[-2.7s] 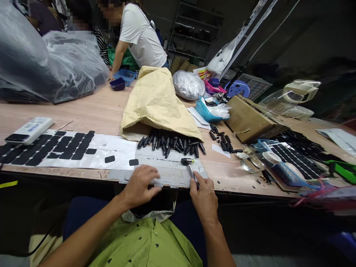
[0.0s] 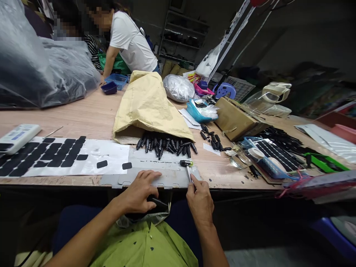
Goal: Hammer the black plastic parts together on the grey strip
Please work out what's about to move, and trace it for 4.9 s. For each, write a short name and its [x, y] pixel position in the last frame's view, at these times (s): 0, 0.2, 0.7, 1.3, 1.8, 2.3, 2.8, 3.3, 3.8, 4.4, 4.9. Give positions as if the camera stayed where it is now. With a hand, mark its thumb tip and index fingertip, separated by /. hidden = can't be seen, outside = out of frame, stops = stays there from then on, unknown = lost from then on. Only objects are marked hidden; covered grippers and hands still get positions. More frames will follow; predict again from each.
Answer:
small mallet with black grip: [189, 174] [189, 174] [189, 174] [188, 174] [190, 175] [179, 175] [169, 177] [181, 174] [188, 176] stops
black tapered plastic part: [140, 143] [140, 143] [140, 143] [139, 143] [161, 165] [160, 166] [158, 166] [158, 167] [158, 185] hidden hidden
left hand: [154, 204]/[156, 200] [146, 202]/[148, 203] [150, 202]/[149, 202] [142, 146]/[137, 145] [157, 166]/[157, 164] [158, 168]/[158, 166] [158, 168]/[158, 166] [158, 170]/[158, 166] [159, 190]/[160, 185] [146, 209]/[150, 206] [150, 144]/[149, 145]
right hand: [193, 183]/[191, 175] [192, 183]/[190, 175] [192, 184]/[190, 175] [192, 183]/[190, 175] [191, 183]/[190, 175] [181, 185]/[180, 175] [170, 187]/[168, 177] [185, 183]/[185, 174] [192, 185]/[189, 177] stops

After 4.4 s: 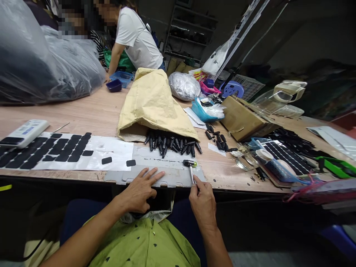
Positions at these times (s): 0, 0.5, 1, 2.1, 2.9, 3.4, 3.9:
small mallet with black grip: [192, 175] [191, 174] [191, 175] [183, 178] [191, 175] [195, 174] [195, 172]
black tapered plastic part: [147, 139] [147, 139] [149, 143] [163, 164] [163, 164] [163, 166] [154, 195]
left hand: [149, 206]/[153, 204] [154, 142]/[152, 142] [151, 144]/[147, 146] [163, 168]/[164, 165] [162, 167]/[165, 165] [165, 169]/[164, 165] [154, 199]/[156, 195]
right hand: [195, 184]/[192, 176] [195, 183]/[192, 175] [193, 184]/[192, 175] [185, 195]/[186, 180] unknown

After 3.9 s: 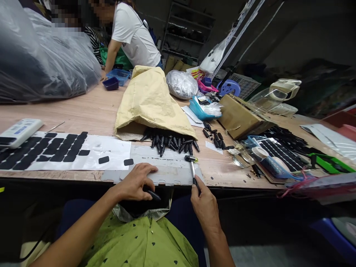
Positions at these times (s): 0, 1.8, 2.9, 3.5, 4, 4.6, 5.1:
small mallet with black grip: [193, 171] [192, 173] [175, 174] [192, 173] stops
black tapered plastic part: hidden [158, 162] [158, 162] [159, 166] [150, 195] hidden hidden
left hand: [152, 198]/[154, 193] [158, 165]/[159, 162] [158, 165]/[158, 162] [160, 169]/[159, 166] [150, 200]/[152, 195] [150, 146]/[151, 146] [143, 134]/[141, 134]
right hand: [195, 185]/[194, 176] [188, 191]/[191, 177] [176, 193]/[178, 178] [189, 186]/[193, 178] stops

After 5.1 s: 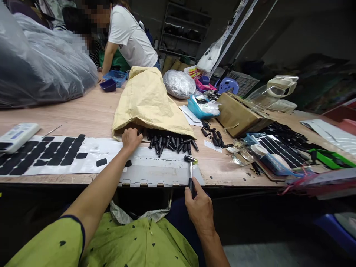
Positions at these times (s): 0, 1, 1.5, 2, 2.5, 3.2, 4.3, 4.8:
small mallet with black grip: [191, 173] [173, 174] [180, 173] [187, 171] [200, 173] [200, 174] [205, 174] [174, 177]
black tapered plastic part: [139, 133] [155, 161] [156, 161] [156, 162] [155, 188] hidden hidden hidden
left hand: [141, 135]/[139, 136] [157, 164]/[157, 162] [157, 164]/[157, 162] [156, 165]/[156, 162] [153, 193]/[155, 188] [159, 159]/[157, 157] [157, 164]/[157, 161] [157, 164]/[158, 161]
right hand: [188, 187]/[192, 178] [178, 193]/[178, 179] unknown

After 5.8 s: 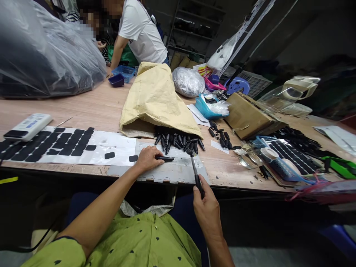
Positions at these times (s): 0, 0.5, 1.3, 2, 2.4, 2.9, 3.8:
small mallet with black grip: [195, 171] [200, 171] [199, 171] [199, 171] [200, 171] [184, 182] [171, 180]
black tapered plastic part: hidden [158, 139] [158, 139] [156, 139] [164, 163] [162, 163] [161, 162]
left hand: [163, 161]/[164, 158] [163, 165]/[164, 161] [156, 186]/[156, 182] [155, 141]/[153, 141] [161, 165]/[162, 163] stops
right hand: [196, 187]/[198, 175] [202, 188]/[201, 177] [201, 188]/[201, 177] [201, 188]/[200, 177] [200, 187]/[202, 176] [182, 203]/[187, 189] [172, 201]/[175, 185]

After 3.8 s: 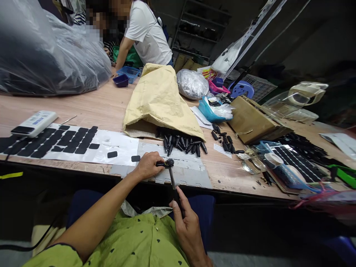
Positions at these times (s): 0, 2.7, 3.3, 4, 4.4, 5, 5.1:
small mallet with black grip: [173, 182] [199, 178] [192, 181] [181, 177] [173, 176] [199, 175] [198, 176]
black tapered plastic part: hidden [161, 141] [165, 159] [164, 158] [163, 157] [164, 162] [164, 165]
left hand: [163, 166]/[165, 165] [162, 144]/[159, 142] [165, 162]/[165, 159] [163, 162]/[165, 159] [163, 162]/[165, 159] [164, 165]/[164, 162] [164, 170]/[164, 166]
right hand: [174, 203]/[177, 187] [187, 190]/[199, 182] [189, 201]/[194, 186] [183, 196]/[184, 182] [177, 195]/[177, 181] [203, 195]/[202, 183] [203, 195]/[202, 183]

